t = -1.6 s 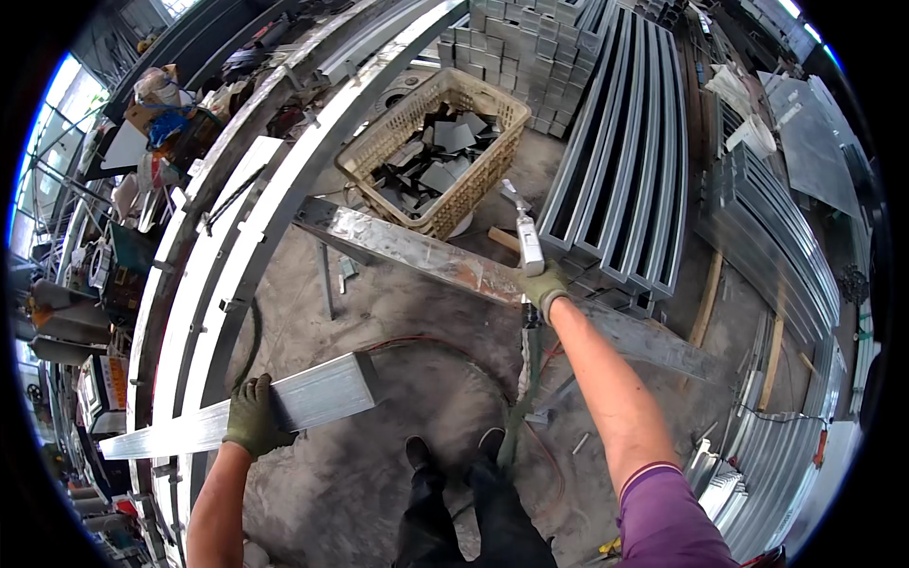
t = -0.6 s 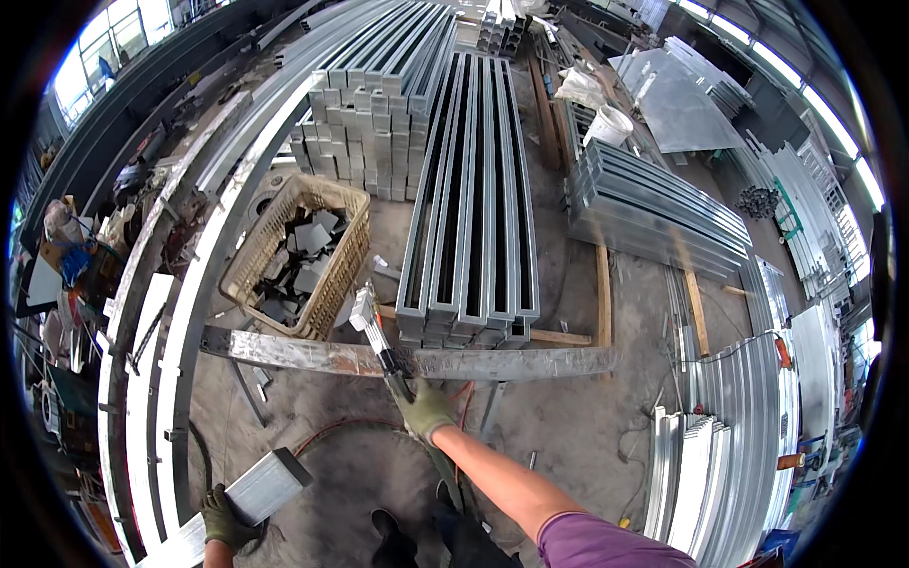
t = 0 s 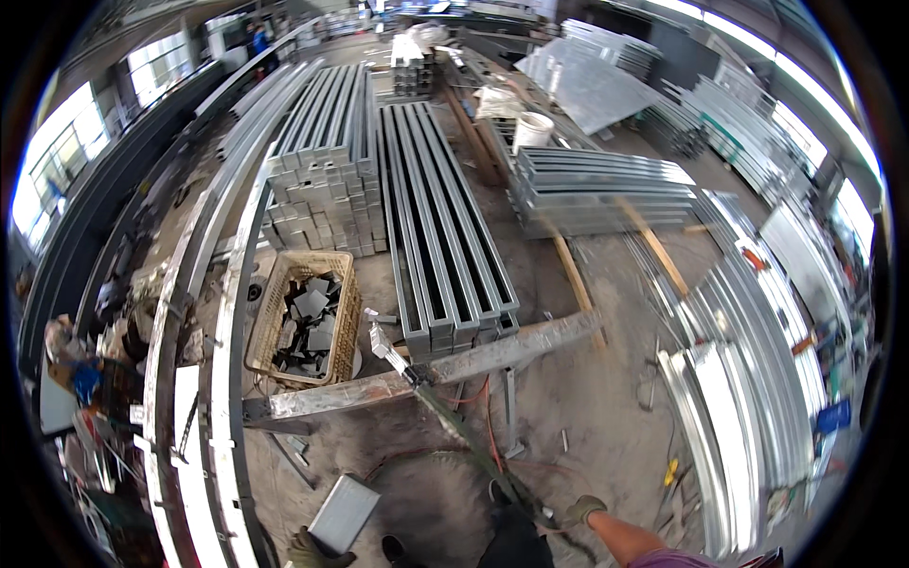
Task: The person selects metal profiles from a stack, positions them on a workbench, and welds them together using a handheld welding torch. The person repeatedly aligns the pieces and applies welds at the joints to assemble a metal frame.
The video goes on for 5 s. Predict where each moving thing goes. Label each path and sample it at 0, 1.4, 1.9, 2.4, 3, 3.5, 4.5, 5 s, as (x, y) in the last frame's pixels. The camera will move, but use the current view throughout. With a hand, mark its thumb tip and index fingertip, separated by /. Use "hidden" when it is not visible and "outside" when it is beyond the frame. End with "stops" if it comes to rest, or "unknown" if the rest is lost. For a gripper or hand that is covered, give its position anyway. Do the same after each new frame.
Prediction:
welded narrow metal frame: (330, 528) outside (447, 550) (621, 469) (705, 398) (709, 318) (705, 245) (687, 211)
left hand: (352, 556)/(305, 528) outside outside outside (626, 487)/(598, 486) (640, 388)/(619, 391) (686, 287)/(677, 293) (654, 255)/(647, 258)
right hand: (566, 509)/(579, 507) outside (455, 547)/(453, 542) (561, 546)/(541, 540) (667, 434)/(648, 436) (679, 352)/(662, 360) (671, 277)/(669, 283) (670, 255)/(667, 259)

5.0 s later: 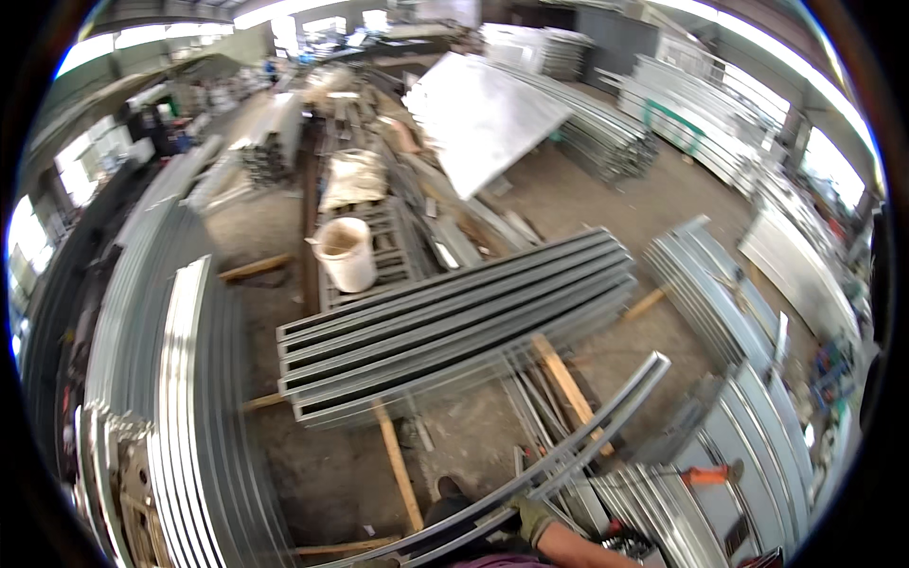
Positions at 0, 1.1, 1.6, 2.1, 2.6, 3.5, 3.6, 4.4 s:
welded narrow metal frame: (490, 514) (503, 377) (497, 328) (475, 331) (446, 342) (367, 401) stops
left hand: outside (431, 465)/(423, 457) (470, 397)/(466, 395) (489, 384)/(486, 385) (481, 381)/(473, 381) (561, 566)/(573, 561) (595, 516)/(608, 514) (581, 553)/(587, 538)
right hand: (508, 503)/(502, 506) (519, 400)/(519, 401) (538, 368)/(542, 361) (566, 349)/(563, 353) (544, 348)/(541, 362) (427, 429)/(428, 428) (413, 434)/(417, 432) (389, 524)/(394, 519)

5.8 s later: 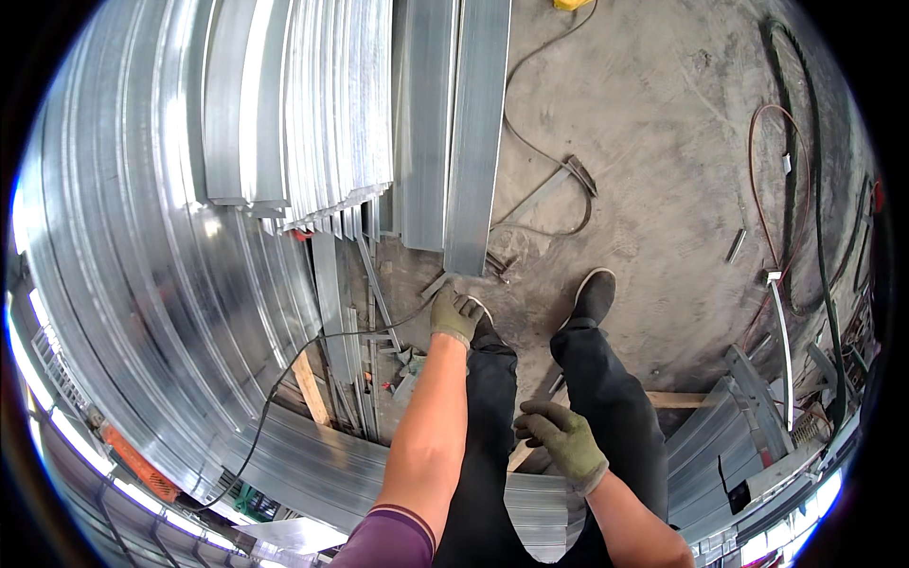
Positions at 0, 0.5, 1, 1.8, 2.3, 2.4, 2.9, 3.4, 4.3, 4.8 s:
long galvanized metal profile: (483, 85) (483, 85) (483, 85) (488, 90) (588, 22) (643, 8) hidden hidden hidden hidden
long galvanized metal profile: hidden hidden hidden (479, 96) (572, 47) (617, 35) hidden hidden hidden hidden
left hand: (446, 281)/(457, 287) (453, 257)/(457, 258) (453, 242)/(455, 243) (457, 243)/(459, 245) (557, 308)/(567, 297) (593, 325)/(599, 313) (628, 419)/(603, 400) (799, 70)/(767, 103) unknown
right hand: (534, 419)/(527, 410) (541, 413)/(533, 405) (542, 412)/(532, 401) (551, 414)/(541, 404) (631, 305)/(617, 293) (646, 266)/(623, 259) (818, 310)/(777, 308) (839, 285)/(805, 290) unknown

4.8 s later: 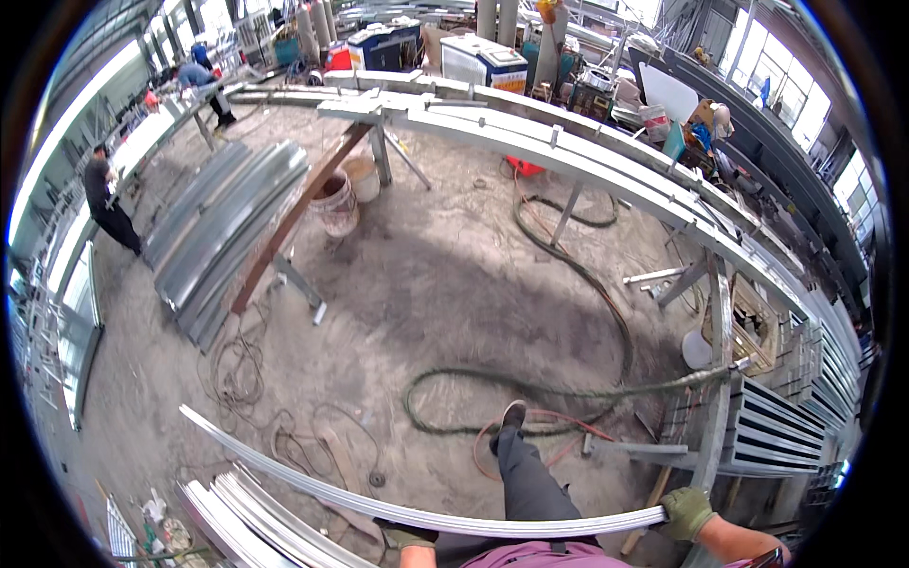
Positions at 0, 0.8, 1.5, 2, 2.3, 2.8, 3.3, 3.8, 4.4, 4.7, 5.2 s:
long galvanized metal profile: (398, 513) (388, 298) (434, 191) (462, 178) (476, 176) (484, 165) (502, 152) (538, 176) (560, 210) stops
long galvanized metal profile: (396, 518) (391, 289) (440, 176) (470, 159) (478, 164) (486, 153) (493, 149) (508, 154) (541, 175) stops
left hand: (386, 508)/(403, 495) (385, 284)/(411, 274) (472, 201)/(498, 196) (505, 191)/(527, 186) (523, 193)/(538, 187) (518, 164)/(535, 166) (538, 153)/(542, 168) (534, 157)/(539, 165) (516, 152)/(525, 163) stops
right hand: (654, 528)/(666, 509) (614, 361)/(615, 348) (599, 244)/(592, 235) (575, 212)/(566, 207) (587, 199)/(579, 194) (588, 190)/(578, 191) (592, 172)/(585, 179) (592, 176)/(574, 173) (575, 186)/(573, 189) stops

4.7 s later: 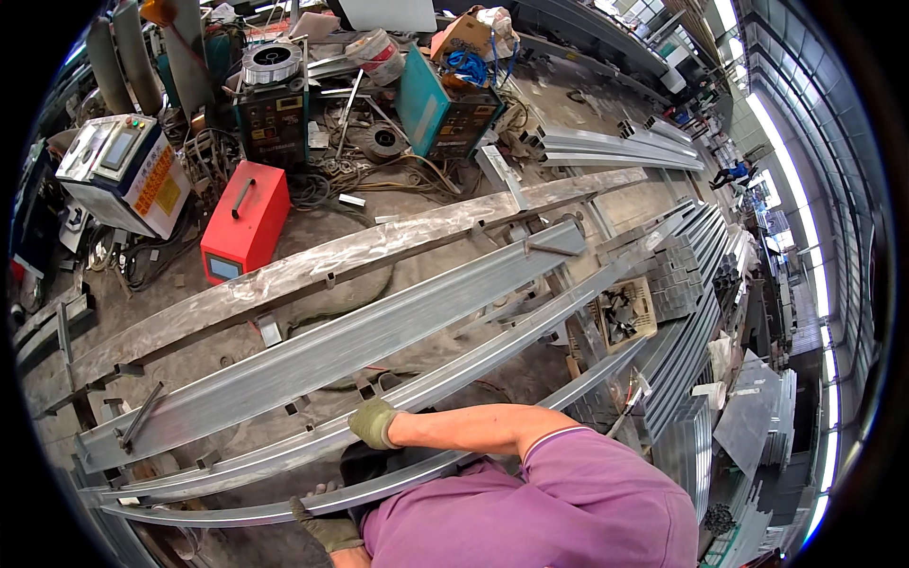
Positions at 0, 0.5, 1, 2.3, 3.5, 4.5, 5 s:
long galvanized metal profile: (358, 422) (353, 424) (294, 443) (357, 403) stops
long galvanized metal profile: (345, 498) (349, 498) (299, 497) (273, 492) (295, 477) (375, 438) (393, 430)
left hand: (290, 499)/(310, 496) (296, 498)/(316, 495) (316, 477)/(324, 473) (320, 475)/(325, 464) (313, 455)/(328, 472) (291, 456)/(307, 477) (317, 467)/(319, 478)
right hand: (369, 432)/(365, 428) (368, 427)/(364, 422) (372, 407)/(361, 398) (387, 451)/(391, 432) (381, 455)/(371, 430) (431, 415)/(429, 412) (427, 415)/(424, 413)

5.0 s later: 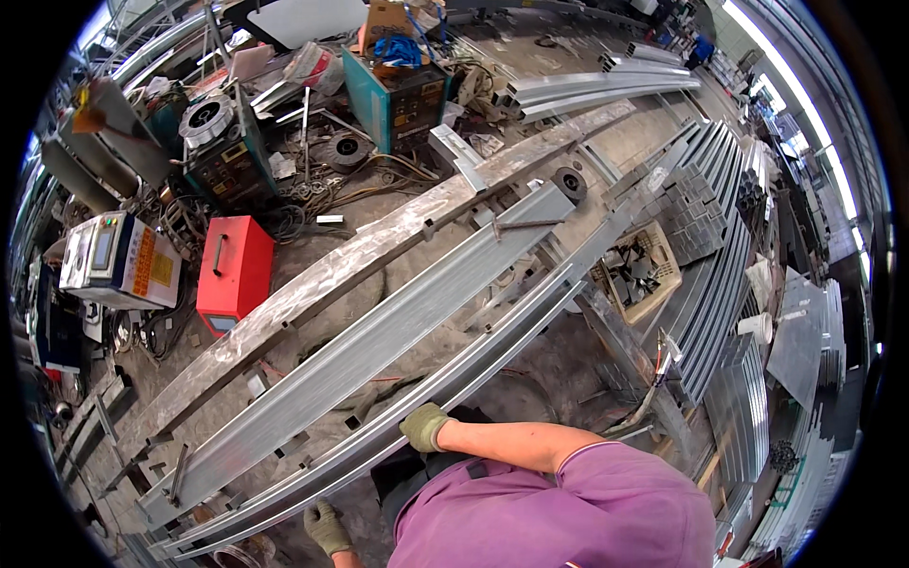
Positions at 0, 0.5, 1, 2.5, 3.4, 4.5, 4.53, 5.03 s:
long galvanized metal profile: (386, 453) (415, 430) (433, 413) (466, 384) (478, 364) (521, 346) (521, 346) (491, 368)
small metal end cap: hidden hidden hidden hidden (659, 293) (598, 330) (598, 331) (578, 274)
left hand: (321, 496)/(326, 504) (386, 431)/(376, 410) (417, 410)/(404, 394) (476, 354)/(466, 342) (484, 344)/(467, 331) (594, 331)/(582, 332) (595, 329)/(583, 330) (536, 338)/(525, 325)
right hand: (418, 434)/(417, 431) (495, 421)/(495, 407) (541, 475)/(541, 474) (589, 271)/(591, 274) (666, 282)/(651, 274) (615, 319)/(602, 322) (612, 321)/(600, 323) (587, 279)/(586, 277)

